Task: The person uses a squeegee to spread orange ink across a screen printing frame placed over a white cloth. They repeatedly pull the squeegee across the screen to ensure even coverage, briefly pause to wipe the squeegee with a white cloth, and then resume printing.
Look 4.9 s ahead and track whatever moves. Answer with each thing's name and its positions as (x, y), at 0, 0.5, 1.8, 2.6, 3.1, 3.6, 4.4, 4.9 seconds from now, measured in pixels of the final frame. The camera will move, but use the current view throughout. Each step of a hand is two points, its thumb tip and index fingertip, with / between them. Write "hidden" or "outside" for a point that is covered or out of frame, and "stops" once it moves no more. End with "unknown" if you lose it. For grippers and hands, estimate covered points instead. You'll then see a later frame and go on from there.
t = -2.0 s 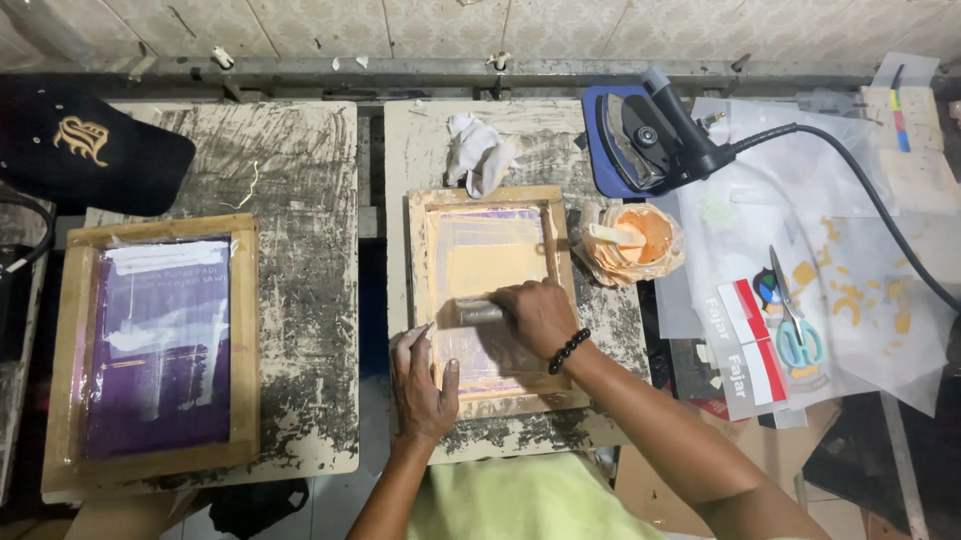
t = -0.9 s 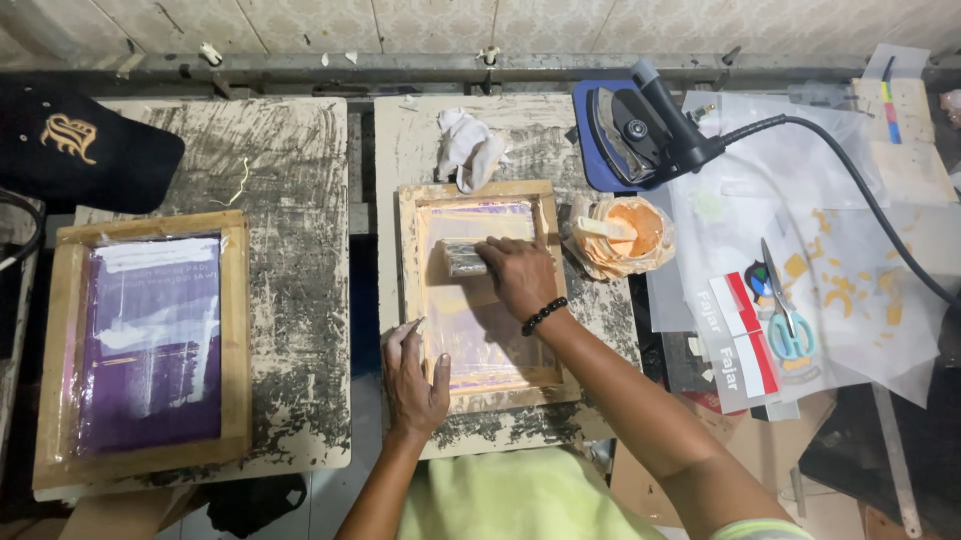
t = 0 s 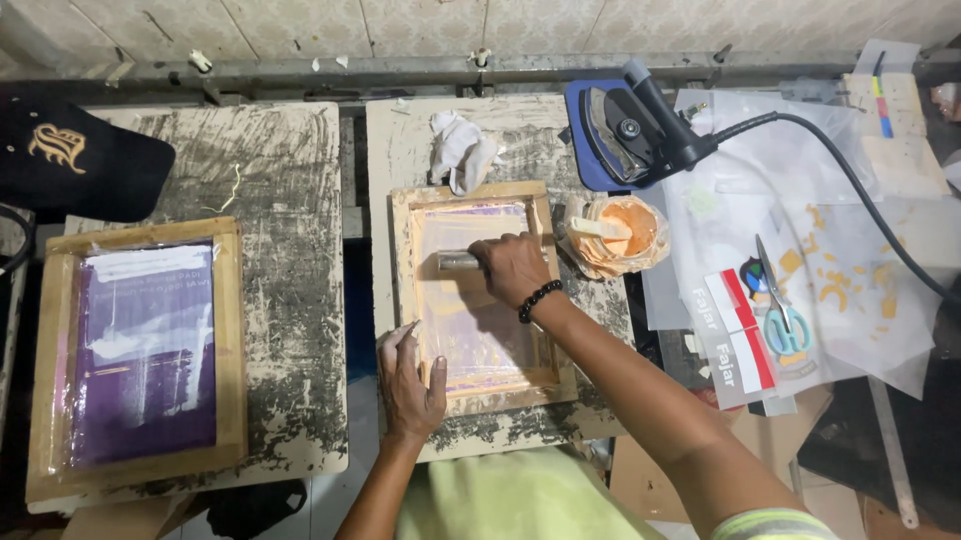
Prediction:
small metal squeegee: (466, 261) (473, 273) (472, 316) (466, 226) (471, 323) (456, 222) (476, 281) (472, 268)
right hand: (489, 268)/(490, 271) (493, 278)/(487, 275) (493, 327)/(492, 322) (489, 231)/(482, 229) (493, 330)/(494, 331) (481, 237)/(481, 234) (498, 291)/(493, 287) (495, 276)/(493, 278)

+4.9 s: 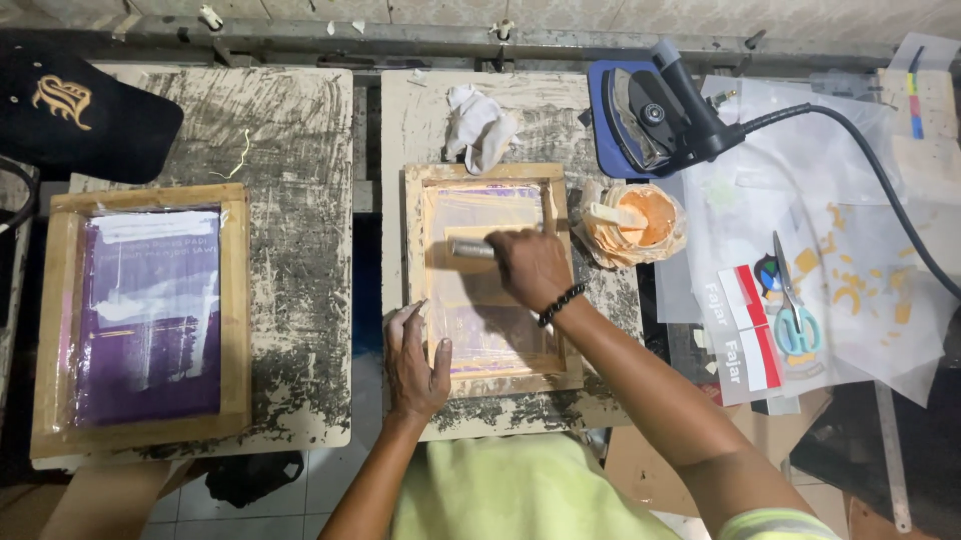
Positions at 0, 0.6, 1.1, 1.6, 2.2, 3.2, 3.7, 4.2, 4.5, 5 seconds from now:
small metal squeegee: (480, 249) (469, 243) (479, 261) (483, 248) (452, 246) (478, 286) (477, 231) (485, 262) (477, 277) (505, 243)
right hand: (503, 258)/(502, 260) (497, 249)/(494, 251) (499, 268)/(498, 269) (506, 253)/(502, 259) (471, 248)/(472, 252) (497, 284)/(493, 284) (502, 244)/(498, 245) (507, 273)/(504, 271) (495, 280)/(482, 277) (524, 267)/(518, 243)

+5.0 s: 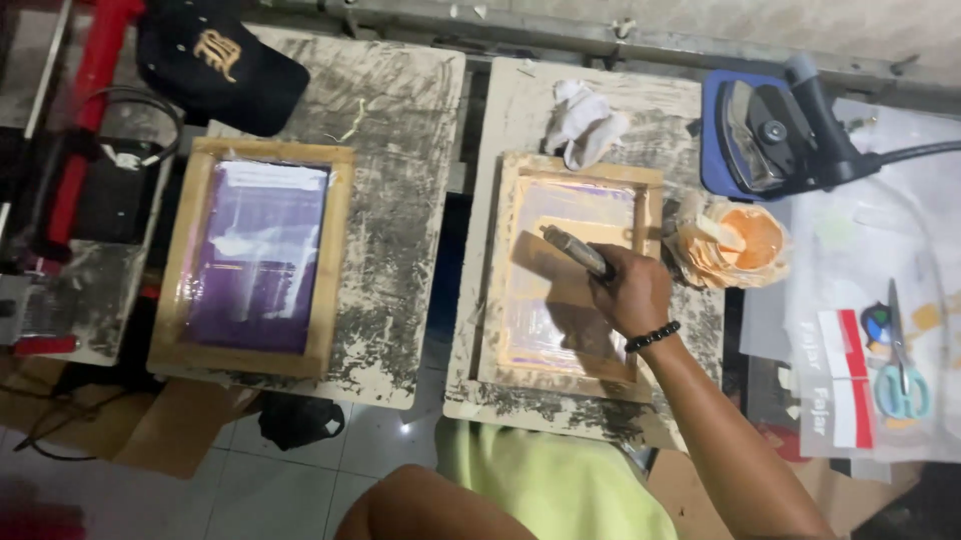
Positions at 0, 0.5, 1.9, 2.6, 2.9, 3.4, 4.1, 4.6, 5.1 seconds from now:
small metal squeegee: (578, 251) (572, 255) (551, 253) (550, 230) (549, 293) (533, 235) (544, 266) (552, 205) (552, 306)
right hand: (595, 277)/(592, 252) (585, 281)/(585, 258) (566, 258)/(556, 249) (572, 241)/(568, 240) (575, 304)/(574, 304) (550, 242)/(542, 242) (558, 275)/(547, 263) (577, 221)/(569, 212) (579, 322)/(575, 318)

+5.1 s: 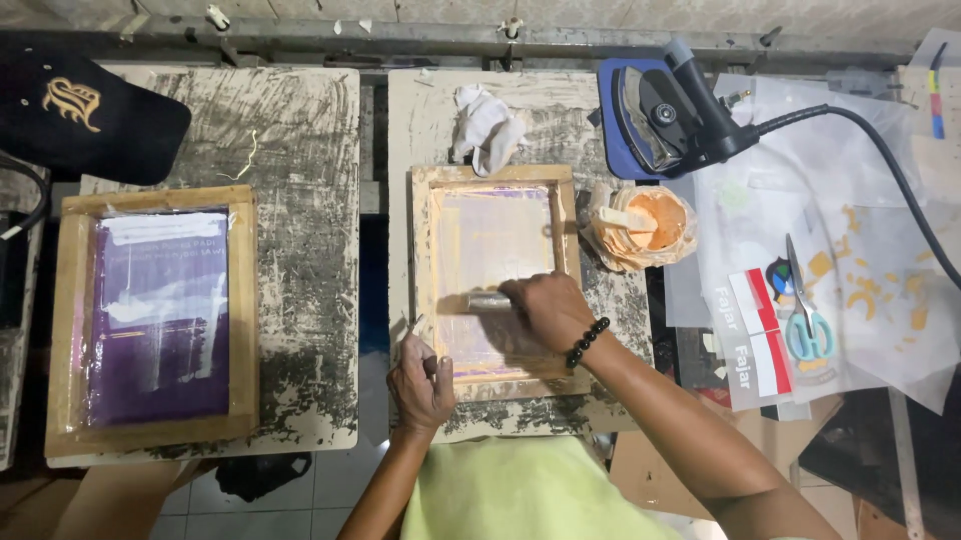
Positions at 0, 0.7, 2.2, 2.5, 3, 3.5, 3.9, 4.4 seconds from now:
small metal squeegee: (494, 301) (488, 215) (489, 226) (482, 241) (496, 244) (474, 236) (491, 304) (483, 300)
left hand: (443, 357)/(433, 356) (442, 358)/(434, 351) (441, 358)/(433, 345) (439, 356)/(429, 339) (440, 357)/(426, 337) (440, 357)/(431, 356) (443, 357)/(427, 340) (443, 358)/(424, 330)
right hand: (522, 314)/(518, 310) (512, 228)/(511, 226) (513, 228)/(509, 233) (511, 249)/(506, 251) (520, 261)/(520, 256) (504, 244)/(499, 244) (516, 313)/(516, 315) (508, 302)/(503, 306)

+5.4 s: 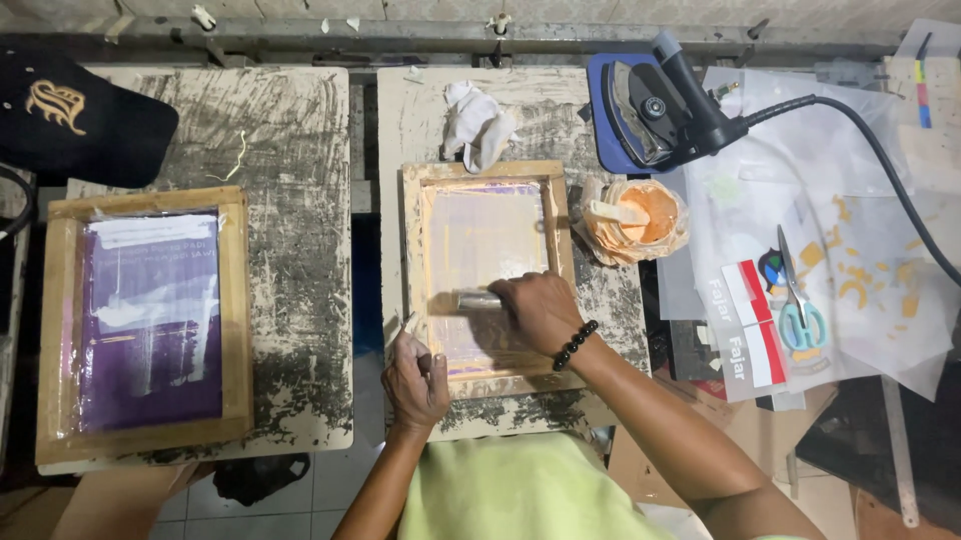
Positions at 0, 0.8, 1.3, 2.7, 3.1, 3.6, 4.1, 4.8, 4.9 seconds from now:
small metal squeegee: (483, 300) (468, 203) (470, 312) (473, 301) (469, 243) (474, 189) (484, 228) (472, 210) (471, 213)
right hand: (507, 309)/(505, 312) (492, 210)/(490, 209) (491, 312)/(488, 315) (490, 318)/(480, 296) (487, 261)/(472, 235) (493, 209)/(491, 187) (508, 253)/(501, 230) (498, 212)/(490, 214) (495, 222)/(488, 221)

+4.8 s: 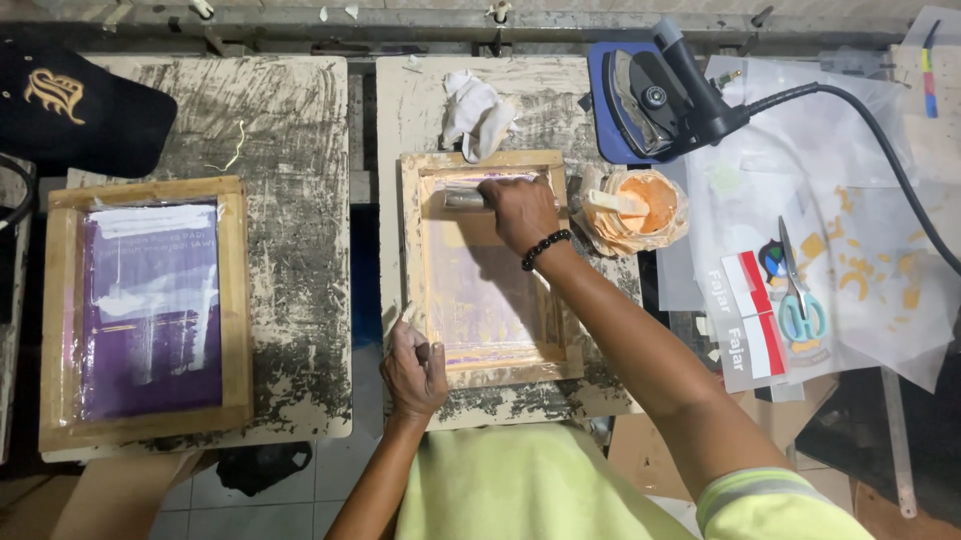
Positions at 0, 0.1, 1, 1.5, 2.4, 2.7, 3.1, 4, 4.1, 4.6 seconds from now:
small metal squeegee: (471, 199) (471, 202) (475, 277) (474, 237) (477, 232) (478, 220) (480, 284) (456, 251) (461, 279) (472, 228)
right hand: (498, 201)/(490, 203) (495, 211)/(487, 210) (495, 277)/(489, 278) (503, 240)/(498, 245) (508, 241)/(500, 241) (507, 225)/(501, 225) (509, 297)/(504, 294) (484, 256)/(479, 257) (489, 288)/(490, 292) (487, 234)/(480, 222)

